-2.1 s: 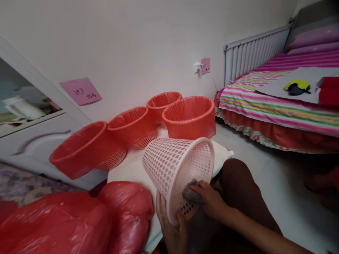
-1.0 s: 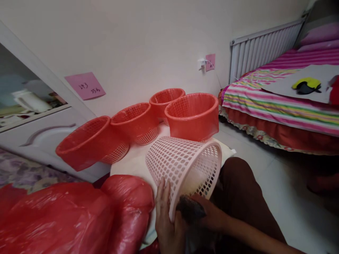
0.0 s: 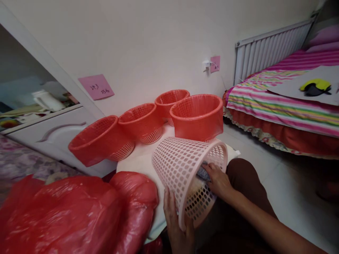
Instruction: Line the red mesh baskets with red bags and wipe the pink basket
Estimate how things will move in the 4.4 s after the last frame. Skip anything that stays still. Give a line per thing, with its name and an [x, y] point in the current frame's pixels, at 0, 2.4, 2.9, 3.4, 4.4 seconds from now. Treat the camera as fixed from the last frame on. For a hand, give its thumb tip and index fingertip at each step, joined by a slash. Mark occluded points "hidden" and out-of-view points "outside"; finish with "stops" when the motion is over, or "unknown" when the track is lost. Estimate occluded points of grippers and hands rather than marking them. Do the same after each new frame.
pink mesh basket: [190, 175] [195, 180] [191, 183] [194, 178] [196, 178]
grey knitted cloth: [203, 174] hidden hidden hidden [194, 201]
left hand: [182, 212]/[168, 195] [192, 215]/[188, 196] [192, 227]/[182, 198] [186, 219]/[182, 192] [178, 221]/[169, 199]

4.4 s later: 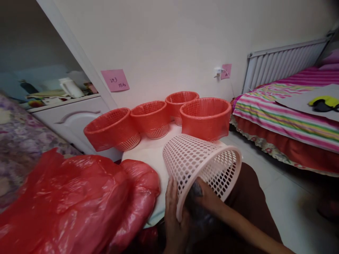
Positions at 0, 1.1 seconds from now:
pink mesh basket: [200, 169] [194, 164]
grey knitted cloth: [195, 192] [198, 201]
left hand: [180, 205]/[175, 184] [180, 195]/[180, 176]
right hand: [194, 197]/[187, 177] [208, 206]/[192, 189]

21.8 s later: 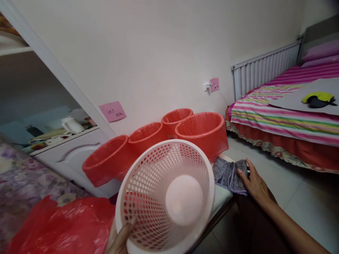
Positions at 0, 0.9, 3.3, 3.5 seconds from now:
grey knitted cloth: [230, 175] [220, 172] [222, 175] [222, 175]
right hand: [240, 170]/[247, 160] [228, 175]/[225, 171] outside/[211, 251] outside

